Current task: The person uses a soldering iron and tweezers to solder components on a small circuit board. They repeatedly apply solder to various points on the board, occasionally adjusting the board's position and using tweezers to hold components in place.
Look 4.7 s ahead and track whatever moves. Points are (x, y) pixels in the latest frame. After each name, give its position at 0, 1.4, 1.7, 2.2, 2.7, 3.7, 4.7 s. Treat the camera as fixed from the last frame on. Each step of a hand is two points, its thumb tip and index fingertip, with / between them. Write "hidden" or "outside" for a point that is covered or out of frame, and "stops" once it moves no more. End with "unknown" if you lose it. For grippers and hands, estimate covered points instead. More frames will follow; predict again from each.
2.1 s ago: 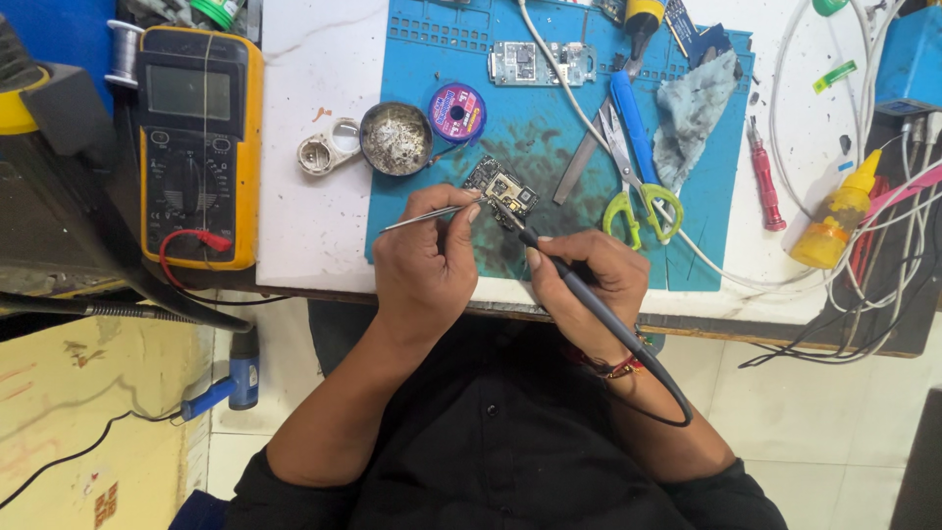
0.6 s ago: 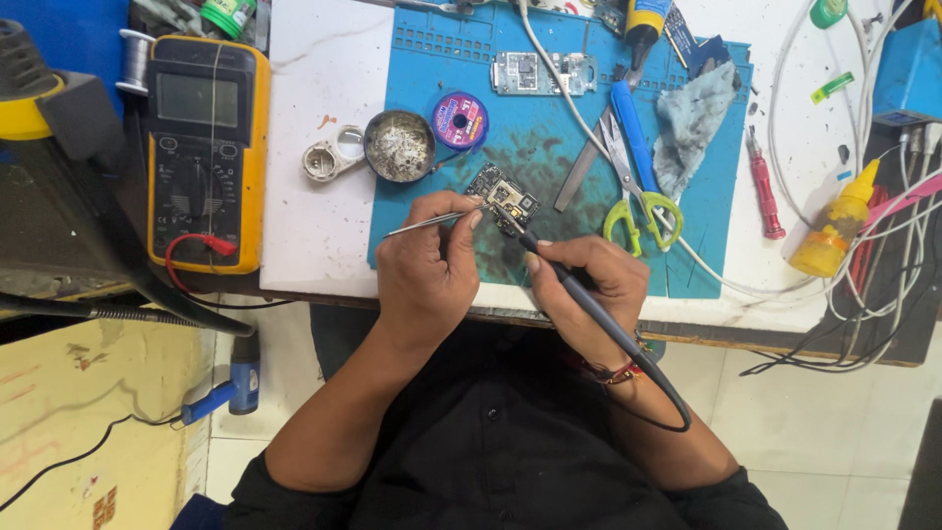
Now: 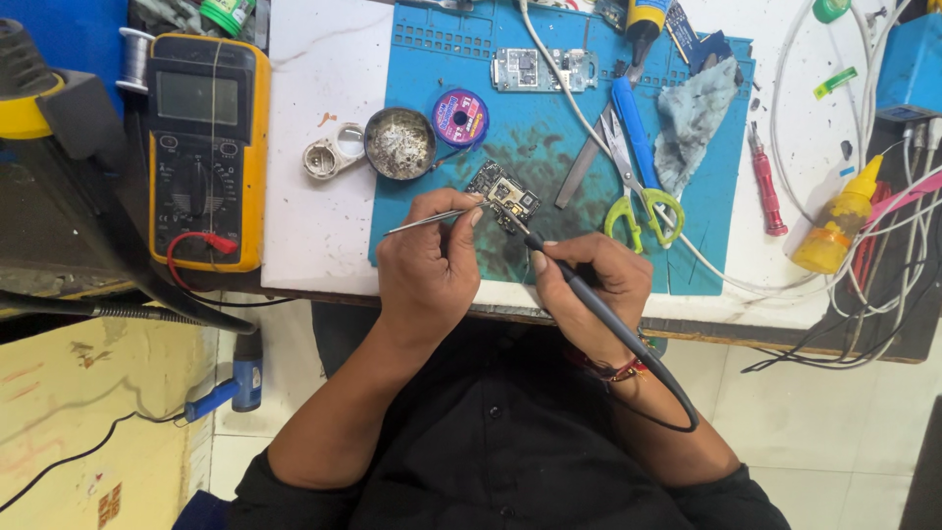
dark grey soldering iron: (584, 293) (555, 249) (546, 248) (585, 287) stops
metal tweezers: (434, 219) (414, 216) (419, 221) (439, 221) stops
right hand: (539, 252)/(549, 246) (527, 238)/(533, 175) (501, 244)/(524, 176) (552, 245)/(566, 233) (549, 255)/(558, 249) (544, 251)/(555, 249) (540, 255)/(550, 251)

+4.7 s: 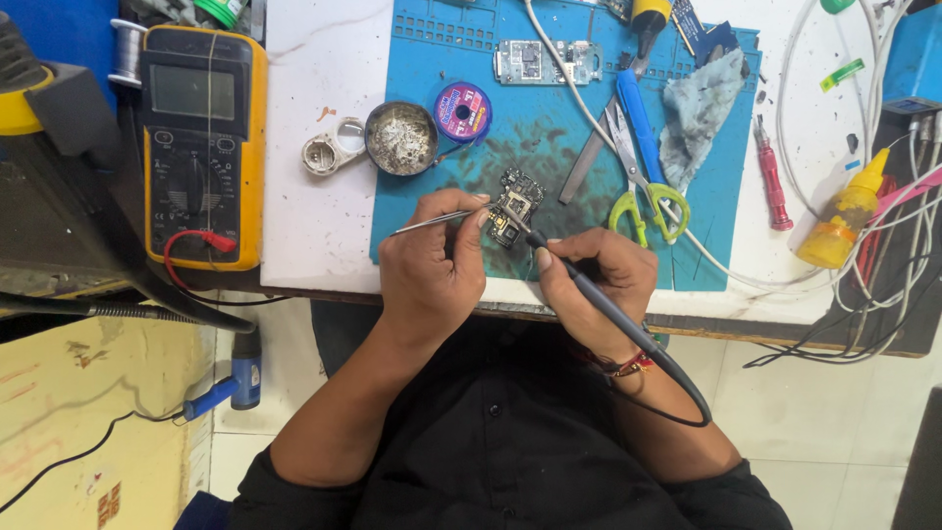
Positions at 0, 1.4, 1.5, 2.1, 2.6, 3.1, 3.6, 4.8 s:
dark grey soldering iron: (592, 291) (592, 291) (592, 292) (609, 293) (555, 273) (546, 259) (603, 289) (593, 294)
metal tweezers: (439, 219) (441, 220) (441, 220) (439, 219) (414, 218) (417, 220) (424, 213) (434, 214)
right hand: (546, 253)/(555, 249) (548, 251)/(558, 246) (547, 252)/(557, 248) (560, 241)/(567, 223) (527, 245)/(532, 199) (510, 233)/(542, 182) (564, 243)/(573, 227) (545, 250)/(557, 246)

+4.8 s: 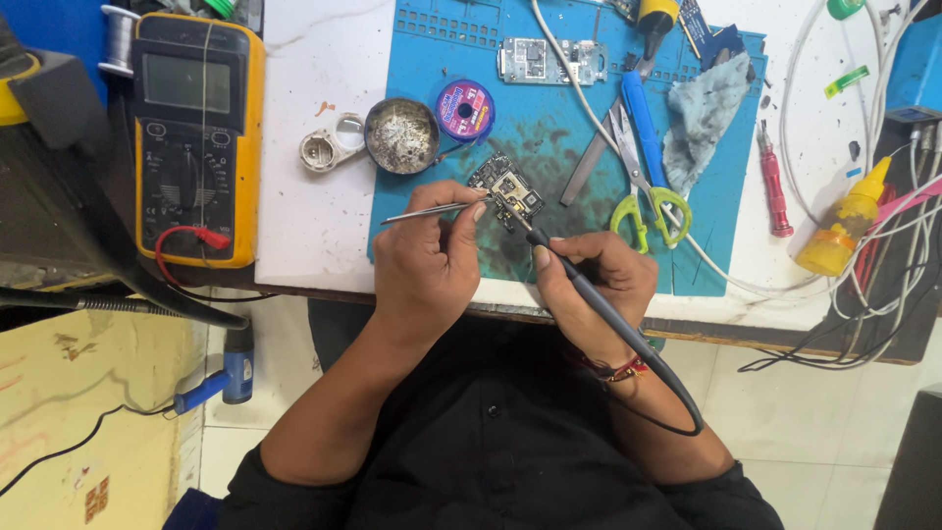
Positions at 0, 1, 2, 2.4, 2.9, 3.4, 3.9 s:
dark grey soldering iron: (590, 294) (590, 294) (585, 294) (588, 284) (568, 257) (564, 268) (617, 277)
metal tweezers: (433, 211) (433, 210) (432, 209) (424, 207) (398, 209) (428, 210) (430, 209)
left hand: (477, 204)/(468, 194) (478, 205)/(469, 196) (475, 204)/(469, 194) (472, 206)/(467, 193) (458, 205)/(449, 184) (478, 206)/(471, 196) (478, 207)/(471, 198)
right hand: (544, 250)/(556, 245) (542, 249)/(554, 242) (539, 248)/(550, 242) (536, 240)/(563, 202) (528, 224)/(555, 176) (530, 228)/(544, 187) (578, 218)/(588, 210)

